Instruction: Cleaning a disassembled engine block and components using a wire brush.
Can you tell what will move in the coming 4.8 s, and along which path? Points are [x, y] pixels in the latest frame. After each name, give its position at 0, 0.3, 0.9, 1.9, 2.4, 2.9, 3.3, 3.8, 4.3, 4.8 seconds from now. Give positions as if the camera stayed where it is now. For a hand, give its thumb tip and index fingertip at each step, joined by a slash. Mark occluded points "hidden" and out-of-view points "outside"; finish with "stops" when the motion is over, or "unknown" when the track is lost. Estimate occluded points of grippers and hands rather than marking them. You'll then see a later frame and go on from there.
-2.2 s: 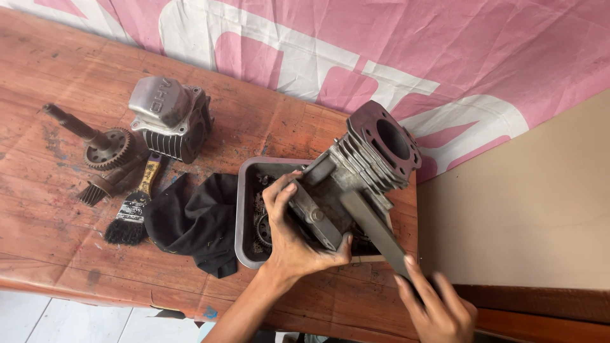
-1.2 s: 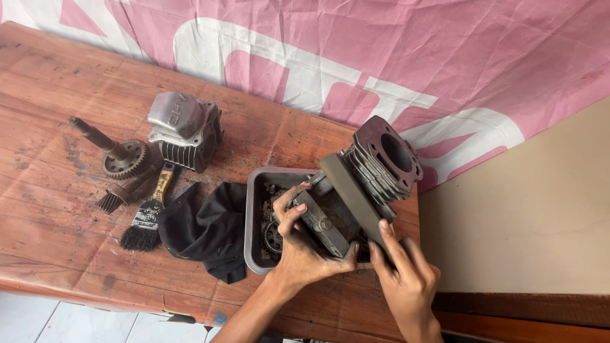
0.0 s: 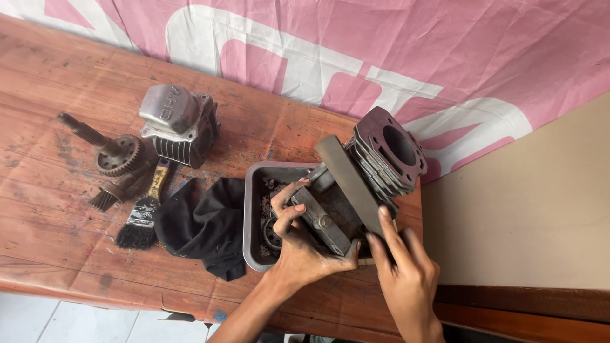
wooden-handled wire brush: [356, 191] [381, 227] [414, 253] [378, 227] [385, 234] [395, 248] [366, 208] [356, 192] [359, 194] [367, 209]
left hand: [354, 242]/[301, 205] [356, 243]/[304, 205] [361, 244]/[306, 198] [362, 243]/[300, 177] [359, 246]/[300, 180] stops
right hand: [374, 239]/[383, 210] [395, 270]/[408, 247] [423, 303]/[441, 275] [397, 276]/[406, 248] [405, 274]/[414, 250] [411, 288]/[421, 267] [378, 253]/[391, 230] [369, 237]/[380, 212] [372, 240]/[383, 213] [377, 253]/[392, 231]

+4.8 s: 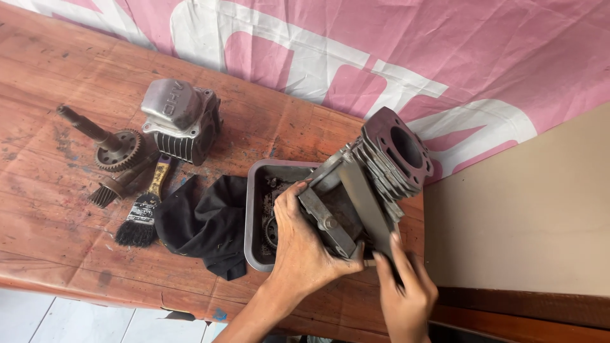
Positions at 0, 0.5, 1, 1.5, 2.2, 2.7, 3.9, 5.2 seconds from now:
wooden-handled wire brush: [370, 213] [393, 250] [414, 257] [449, 286] [404, 272] [399, 260] [432, 269] [387, 228]
right hand: [378, 258]/[394, 237] [408, 296]/[420, 272] [438, 301]/[448, 275] [423, 325]/[426, 301] [414, 301]/[411, 291] [410, 292]/[407, 286] [462, 307]/[465, 308] [361, 247]/[363, 239]

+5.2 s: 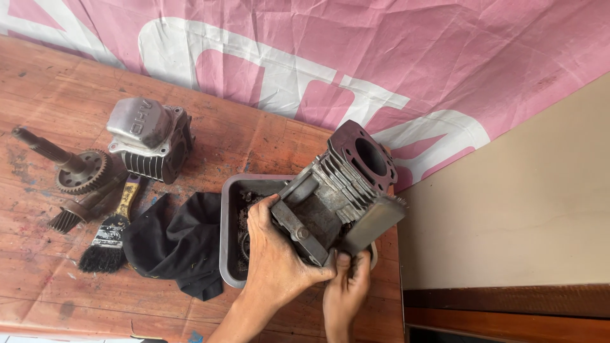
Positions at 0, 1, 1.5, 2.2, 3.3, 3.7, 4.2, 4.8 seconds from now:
finned metal engine block: [331, 194] [333, 194] [330, 193] [331, 179] [335, 167] [331, 166] [325, 174] [323, 177]
wooden-handled wire brush: [362, 233] [348, 270] [351, 251] [353, 243] [373, 195] [370, 179] [370, 182] [361, 211]
left hand: [340, 261]/[276, 198] [339, 264]/[270, 193] [334, 255]/[276, 192] [339, 235]/[289, 180] [365, 231]/[298, 166] [357, 236]/[296, 170] [324, 270]/[262, 188] [323, 249]/[258, 188]
right hand: [339, 254]/[341, 246] [337, 298]/[335, 289] [342, 281]/[340, 273] [340, 273]/[333, 267] [360, 240]/[370, 233] [361, 235]/[373, 218] [360, 221]/[370, 222] [354, 250]/[362, 249]

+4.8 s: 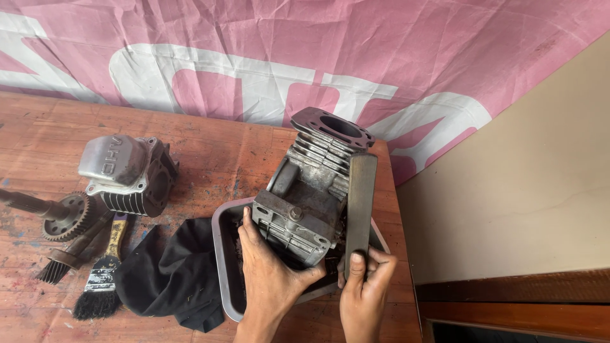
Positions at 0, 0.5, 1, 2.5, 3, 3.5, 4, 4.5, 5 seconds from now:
finned metal engine block: [311, 187] [313, 187] [320, 192] [336, 200] [353, 208] [357, 215] [338, 210] [340, 208] [335, 213]
wooden-handled wire brush: [358, 215] [353, 249] [378, 252] [396, 235] [426, 255] [438, 261] [398, 249] [394, 249] [391, 251]
left hand: [322, 261]/[244, 209] [327, 266]/[247, 210] [335, 277]/[257, 218] [299, 264]/[283, 226] [322, 274]/[320, 242] [327, 295]/[314, 253] [333, 294]/[276, 234] [348, 274]/[323, 215] [304, 280]/[330, 237]
right hand: [355, 257]/[364, 255] [349, 288]/[355, 283] [364, 287]/[380, 266] [332, 273]/[351, 262] [357, 285]/[369, 277] [367, 291]/[376, 284] [335, 285]/[348, 277] [331, 284]/[344, 276] [331, 285]/[342, 277]

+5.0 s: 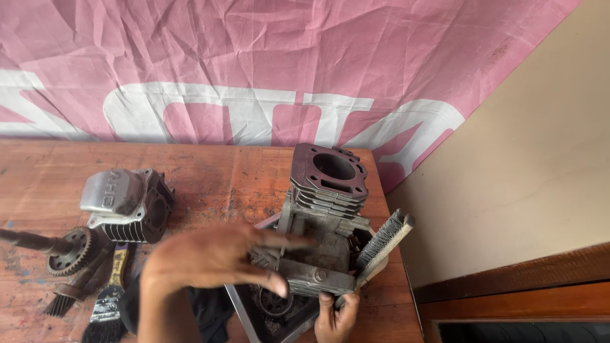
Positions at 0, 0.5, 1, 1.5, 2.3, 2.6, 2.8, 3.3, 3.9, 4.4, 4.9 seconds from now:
finned metal engine block: [322, 223] [319, 224] [320, 221] [316, 217] [316, 217] [314, 217] [315, 216] stops
wooden-handled wire brush: [378, 255] [379, 254] [377, 253] [379, 235] [368, 248] [367, 239] [369, 246] [373, 233] [374, 216] [376, 208] [376, 213]
left hand: [285, 292]/[312, 248] [343, 235]/[349, 167] [352, 202]/[304, 124] [338, 184]/[274, 114] [345, 191]/[289, 120] [343, 192]/[291, 121] [344, 191]/[298, 121] [349, 193]/[331, 157] [341, 185]/[312, 141] [344, 182]/[297, 126] [346, 181]/[303, 123]
right hand: [323, 294]/[334, 285] [322, 293]/[334, 285] [319, 290]/[329, 285] [349, 293]/[382, 262] [351, 295]/[375, 269] [348, 282]/[369, 252] [350, 287]/[373, 261] [354, 276]/[382, 247] [352, 260]/[383, 229] [351, 252]/[386, 218] [361, 268]/[385, 231]

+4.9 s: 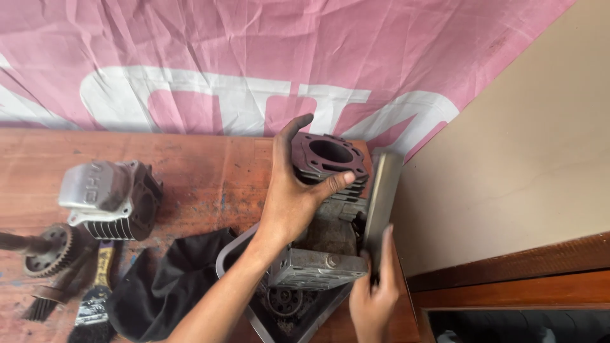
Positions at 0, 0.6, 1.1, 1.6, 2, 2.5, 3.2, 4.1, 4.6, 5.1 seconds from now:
finned metal engine block: [322, 213] [334, 211] [334, 210] [338, 211] [333, 214] [335, 218] [333, 217] [335, 218] [328, 222] [328, 221]
wooden-handled wire brush: [379, 212] [365, 255] [369, 250] [378, 244] [428, 212] [407, 205] [382, 208] [376, 212] [369, 215] [361, 218]
left hand: [352, 180]/[306, 118] [354, 176]/[311, 118] [357, 179]/[317, 119] [369, 184]/[347, 145] [361, 184]/[338, 146] [366, 190]/[341, 146] [364, 195]/[340, 141] [330, 155]/[330, 131] [319, 157]/[323, 124] [341, 155]/[326, 129]
right hand: [364, 268]/[389, 230] [350, 297]/[371, 274] [357, 299]/[376, 273] [364, 292]/[383, 264] [405, 244]/[434, 216] [394, 243]/[422, 213] [372, 246]/[392, 215] [363, 250]/[389, 219] [357, 242]/[385, 219] [359, 248]/[379, 221]

